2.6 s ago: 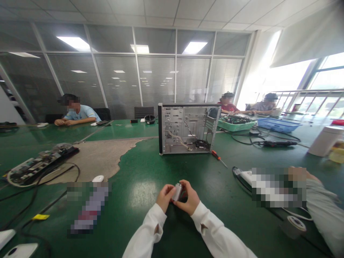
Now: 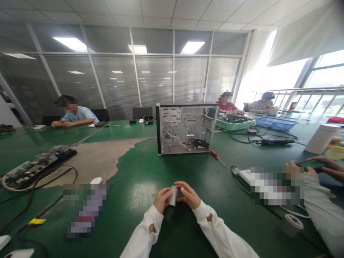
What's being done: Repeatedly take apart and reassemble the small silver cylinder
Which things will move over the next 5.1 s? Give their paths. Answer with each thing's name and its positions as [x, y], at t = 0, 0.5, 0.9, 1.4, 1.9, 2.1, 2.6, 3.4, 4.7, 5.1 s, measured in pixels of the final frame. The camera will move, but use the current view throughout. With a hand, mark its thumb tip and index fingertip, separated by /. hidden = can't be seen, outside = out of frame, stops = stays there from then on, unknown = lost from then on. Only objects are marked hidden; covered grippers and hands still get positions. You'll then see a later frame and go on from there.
small silver cylinder: [173, 196] [174, 190] [177, 192] [174, 191] [175, 195] [174, 197] [172, 192] [169, 189] [179, 195] [194, 197]
tiny dark cylinder insert: hidden hidden hidden hidden hidden hidden [182, 185] [182, 192] hidden [182, 193]
left hand: [174, 190]/[174, 191] [177, 195]/[174, 186] [175, 196]/[176, 189] [176, 197]/[173, 188] [179, 205]/[177, 190] [181, 205]/[178, 192] [175, 200]/[175, 188] [164, 195]/[167, 186] [168, 199]/[174, 197] [171, 202]/[178, 200]
right hand: [181, 189]/[176, 185] [176, 196]/[176, 187] [178, 198]/[176, 189] [178, 197]/[176, 188] [179, 194]/[176, 192] [179, 196]/[176, 193] [183, 187]/[182, 185] [188, 194]/[184, 189] [179, 202]/[177, 192] [193, 202]/[191, 192]

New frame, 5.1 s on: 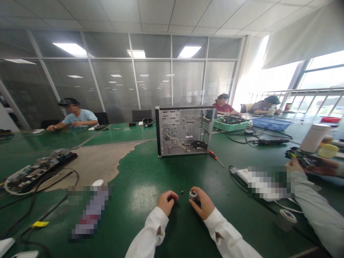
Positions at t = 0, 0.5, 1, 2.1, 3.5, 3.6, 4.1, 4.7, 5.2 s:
small silver cylinder: [193, 196] [248, 199] hidden [271, 209] stops
small silver cylinder: [285, 219] [285, 219] [285, 219] [285, 219] hidden hidden [283, 216] [246, 213] [172, 188]
left hand: [172, 201]/[178, 199] [173, 199]/[178, 199] [173, 199]/[178, 199] [172, 199]/[178, 198] [172, 199]/[177, 199] [172, 199]/[177, 199] [172, 199]/[178, 199] [173, 199]/[178, 199] [168, 195]/[169, 187]
right hand: [193, 201]/[191, 191] [245, 200]/[247, 195] [262, 202]/[262, 191] [221, 201]/[214, 199] [276, 200]/[275, 200] [275, 201]/[275, 201] [278, 211]/[283, 200] [241, 215]/[243, 200] [173, 194]/[173, 178]

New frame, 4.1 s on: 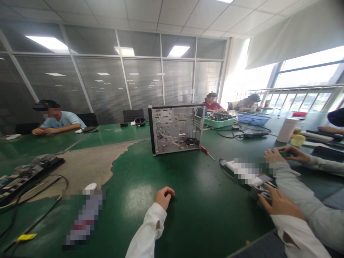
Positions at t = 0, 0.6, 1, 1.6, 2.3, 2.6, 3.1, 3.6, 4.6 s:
small silver cylinder: [265, 198] [235, 199] [168, 184] [167, 182] [169, 186] [170, 188] [168, 189] [168, 188] [169, 186]
left hand: [169, 195]/[174, 194] [170, 195]/[174, 194] [164, 192]/[165, 184] [169, 190]/[166, 180] [171, 191]/[170, 185] [170, 189]/[171, 185] [166, 185]/[171, 186] [164, 182]/[172, 186] [164, 181]/[168, 191]
right hand: [261, 194]/[264, 185] [231, 202]/[233, 189] [170, 190]/[169, 175] [172, 193]/[167, 179] [171, 197]/[167, 180] [170, 202]/[167, 179] [170, 204]/[167, 180] [170, 201]/[168, 183] unknown

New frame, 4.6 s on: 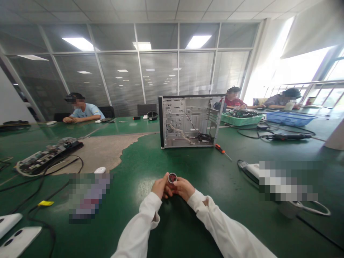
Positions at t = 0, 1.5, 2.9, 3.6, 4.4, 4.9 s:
left hand: [168, 173]/[172, 185] [177, 186]/[176, 173] [173, 183]/[171, 173] [175, 189]/[173, 179] [175, 191]/[173, 179] [176, 194]/[173, 182]

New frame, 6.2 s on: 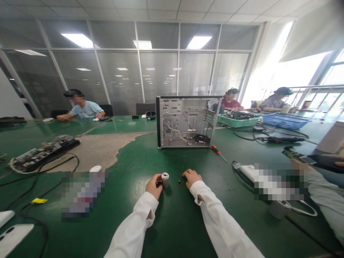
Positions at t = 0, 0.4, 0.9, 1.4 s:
right hand: [189, 182]/[182, 178] [188, 182]/[182, 177] [188, 182]/[181, 177] [183, 185]/[177, 179]

